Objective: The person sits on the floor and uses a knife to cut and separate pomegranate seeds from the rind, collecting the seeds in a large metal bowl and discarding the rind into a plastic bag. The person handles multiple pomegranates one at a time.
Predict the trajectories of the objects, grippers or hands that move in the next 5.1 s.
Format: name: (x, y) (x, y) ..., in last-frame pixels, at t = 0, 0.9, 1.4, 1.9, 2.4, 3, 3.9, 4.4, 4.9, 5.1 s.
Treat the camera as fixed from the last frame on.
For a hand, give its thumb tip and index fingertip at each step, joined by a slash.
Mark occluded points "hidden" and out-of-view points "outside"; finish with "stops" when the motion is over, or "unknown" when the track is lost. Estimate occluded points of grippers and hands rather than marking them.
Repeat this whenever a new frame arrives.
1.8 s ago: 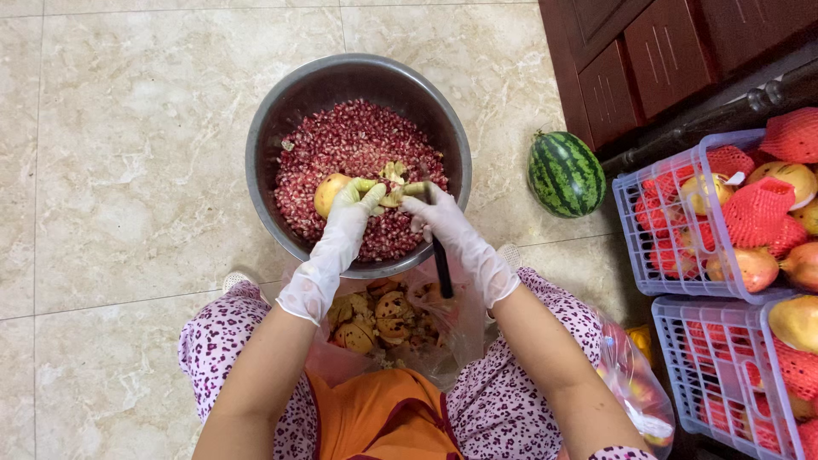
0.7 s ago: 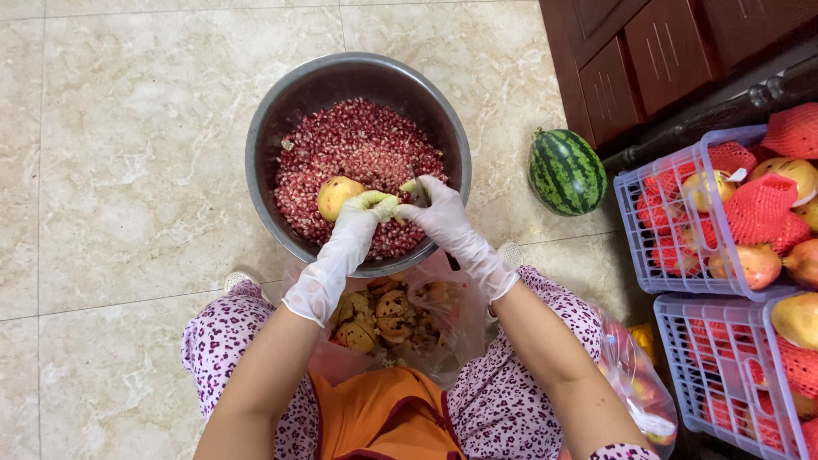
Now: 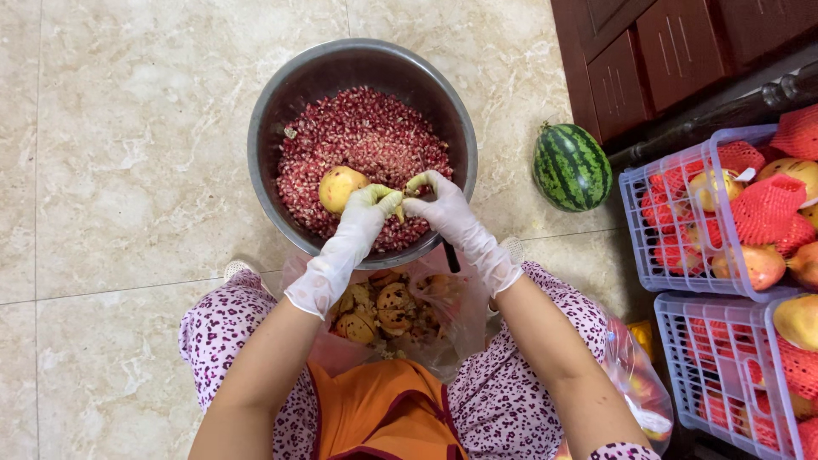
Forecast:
black-handled knife: (449, 252) (422, 187) (450, 252) (462, 268) (447, 253) (447, 255) (469, 286) (468, 263) (448, 270) (439, 262)
yellow spotted pomegranate: (341, 188) (341, 188) (341, 188) (341, 188) (341, 188) (341, 188) (341, 188) (341, 188) (353, 187) (370, 180)
small pomegranate chunk: (401, 202) (392, 230) (408, 213) (401, 211) (401, 214) (398, 212) hidden hidden hidden hidden
left hand: (398, 194)/(402, 200) (407, 241)/(398, 202) (411, 225)/(411, 202) (405, 223)/(403, 198) (417, 228)/(413, 202) (401, 217)/(400, 206) (302, 122)/(302, 126) (393, 280)/(427, 269) (373, 175)/(333, 166) (369, 182)/(359, 149)
right hand: (408, 201)/(410, 189) (408, 213)/(422, 204) (408, 213)/(413, 215) (405, 212)/(406, 211) (405, 211)/(405, 217) (407, 205)/(408, 212) (422, 252)/(411, 245) (448, 209)/(437, 203) (416, 212)/(416, 258) (415, 209)/(402, 235)

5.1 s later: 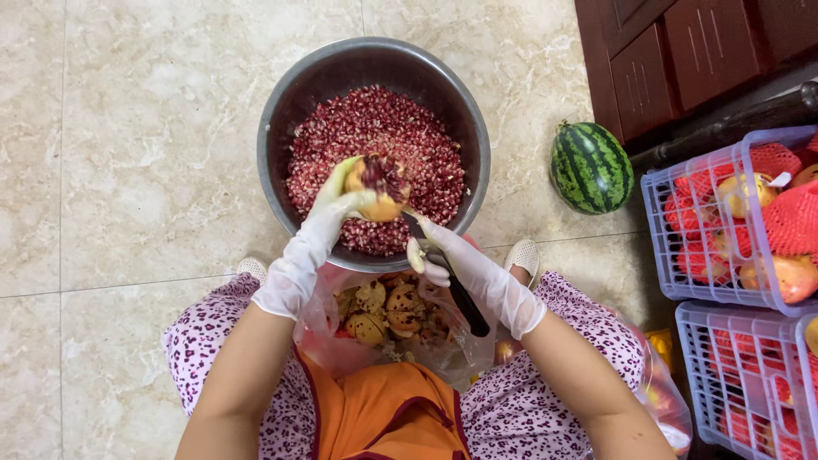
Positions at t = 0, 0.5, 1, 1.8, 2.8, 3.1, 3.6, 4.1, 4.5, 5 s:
black-handled knife: (447, 275) (453, 284) (448, 283) (440, 282) (453, 288) (435, 270) (466, 303) (457, 292) (450, 283) (440, 271)
left hand: (376, 189)/(367, 154) (386, 196)/(372, 160) (369, 184)/(373, 171) (373, 177)/(346, 155) (366, 176)/(353, 163) (371, 183)/(358, 153) (378, 180)/(357, 157) (366, 178)/(368, 167) (360, 177)/(389, 187) (369, 177)/(359, 159)
right hand: (423, 219)/(410, 245) (412, 231)/(409, 201) (405, 241)/(403, 198) (396, 230)/(392, 193) (406, 234)/(403, 202) (405, 226)/(398, 195) (396, 227)/(401, 191) (401, 234)/(409, 188) (416, 232)/(412, 188) (410, 222)/(400, 198)

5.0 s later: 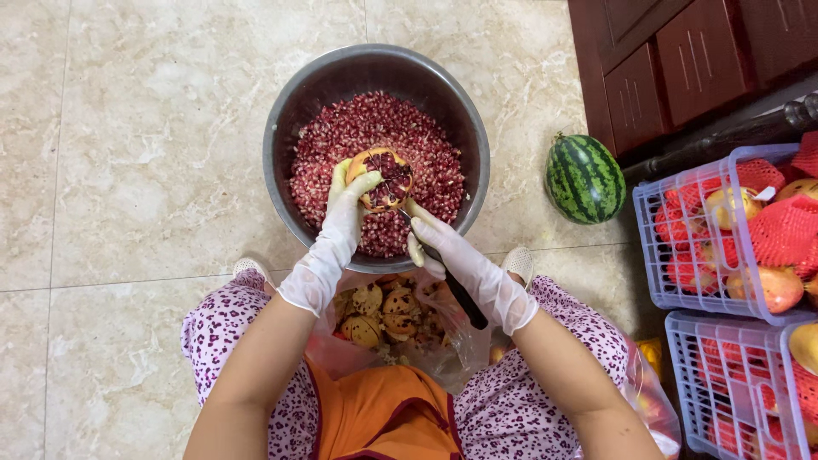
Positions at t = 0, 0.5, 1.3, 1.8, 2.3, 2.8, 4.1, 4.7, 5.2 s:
black-handled knife: (442, 268) (474, 288) (439, 264) (434, 257) (430, 250) (426, 243) (432, 233) (459, 185) (433, 200)
yellow spotted pomegranate: (380, 179) (385, 187) (381, 181) (386, 192) (381, 190) (396, 188) (389, 186) (369, 145) (371, 145)
left hand: (374, 176)/(364, 159) (389, 180)/(378, 156) (381, 178)/(360, 163) (372, 173)/(380, 169) (363, 165)/(358, 167) (404, 192)/(374, 164) (397, 199)/(383, 174) (377, 169)/(349, 120) (350, 154)/(340, 128)
right hand: (415, 220)/(404, 197) (412, 222)/(414, 194) (415, 218)/(409, 193) (410, 220)/(418, 181) (426, 208)/(429, 173) (421, 157)/(409, 190) (391, 162)/(417, 148) (504, 126)/(469, 127) (433, 254)/(425, 203)

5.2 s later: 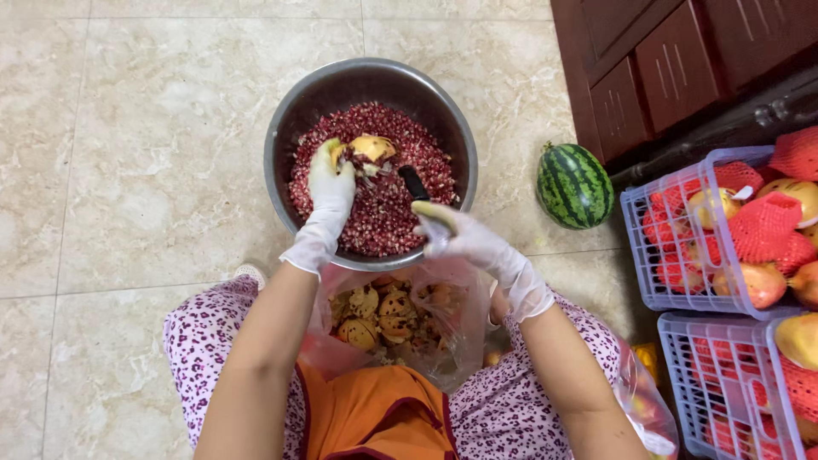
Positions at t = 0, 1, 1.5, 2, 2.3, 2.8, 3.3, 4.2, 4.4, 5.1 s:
black-handled knife: (423, 202) (409, 205) (411, 201) (410, 200) (412, 194) (408, 189) (409, 192) (401, 198) (416, 182) (425, 168)
yellow spotted pomegranate: (366, 155) (396, 163) (395, 159) (397, 158) (397, 155) (385, 164) (379, 164) (375, 156) stops
left hand: (346, 162)/(336, 139) (385, 162)/(399, 157) (393, 160)/(407, 151) (392, 169)/(408, 162) (375, 156)/(398, 154) (375, 158)/(387, 150) (382, 175)/(382, 163) (365, 152)/(388, 147) (364, 156)/(384, 149) (370, 160)/(389, 154)
right hand: (423, 252)/(416, 206) (415, 231)/(408, 237) (417, 219)/(409, 223) (423, 217)/(409, 222) (419, 214)/(408, 227) (418, 212)/(403, 223) (417, 213)/(406, 225) (412, 220)/(403, 232) (422, 212)/(411, 222) (431, 217)/(414, 225)

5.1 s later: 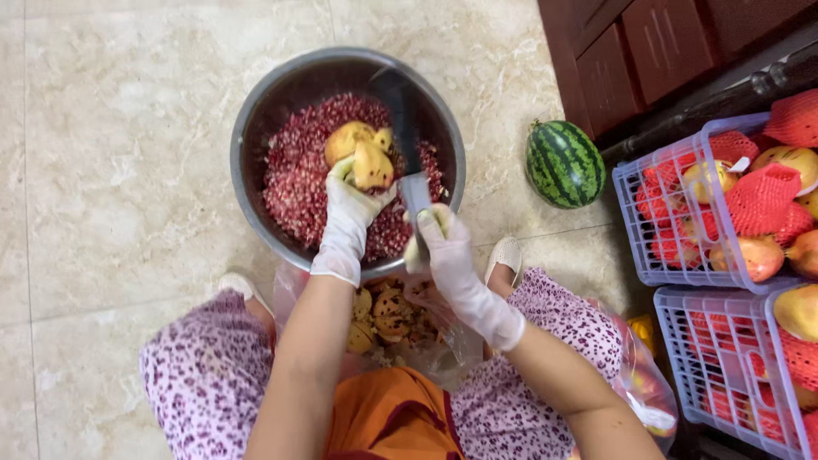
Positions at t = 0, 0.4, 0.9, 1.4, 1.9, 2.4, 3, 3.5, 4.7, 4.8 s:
black-handled knife: (410, 169) (392, 202) (389, 200) (381, 200) (396, 193) (426, 154) (397, 195) (382, 202) (428, 157) (400, 189)
left hand: (351, 159)/(371, 151) (349, 163)/(369, 156) (350, 161)/(367, 157) (351, 169)/(364, 167) (336, 163)/(354, 158) (344, 162)/(354, 150) (338, 162)/(347, 158) (342, 151)/(353, 145) (361, 152)/(363, 147) (364, 146)/(370, 140)
right hand: (419, 220)/(403, 230) (406, 223)/(393, 235) (407, 224)/(395, 235) (406, 219)/(393, 231) (414, 212)/(400, 220) (425, 204)/(409, 210) (413, 218)/(402, 227) (397, 226)/(381, 236) (423, 204)/(410, 209) (413, 211)/(402, 218)

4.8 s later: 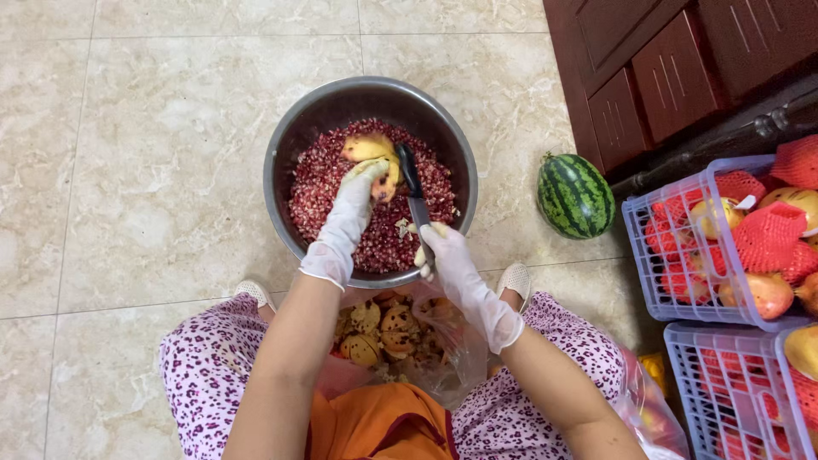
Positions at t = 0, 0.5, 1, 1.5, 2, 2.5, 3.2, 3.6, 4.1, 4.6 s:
black-handled knife: (415, 201) (410, 203) (413, 210) (414, 196) (407, 212) (401, 201) (434, 173) (420, 190) (411, 183) (405, 199)
yellow spotted pomegranate: (374, 162) (369, 172) (381, 176) (385, 174) (390, 170) (382, 158) (387, 159) (377, 164) (368, 169) (378, 164)
left hand: (385, 160)/(390, 155) (375, 185)/(370, 167) (380, 167)/(390, 177) (374, 168)/(389, 167) (375, 164)/(389, 160) (374, 166)/(387, 156) (371, 164)/(382, 161) (372, 153)/(379, 148) (360, 165)/(375, 162) (370, 163)/(382, 152)
right hand: (427, 222)/(416, 229) (424, 230)/(413, 237) (424, 236)/(411, 240) (434, 233)/(420, 238) (422, 233)/(412, 241) (413, 231)/(401, 241) (429, 214)/(412, 218) (432, 216)/(417, 223) (433, 216)/(417, 222) (417, 231)/(403, 239)

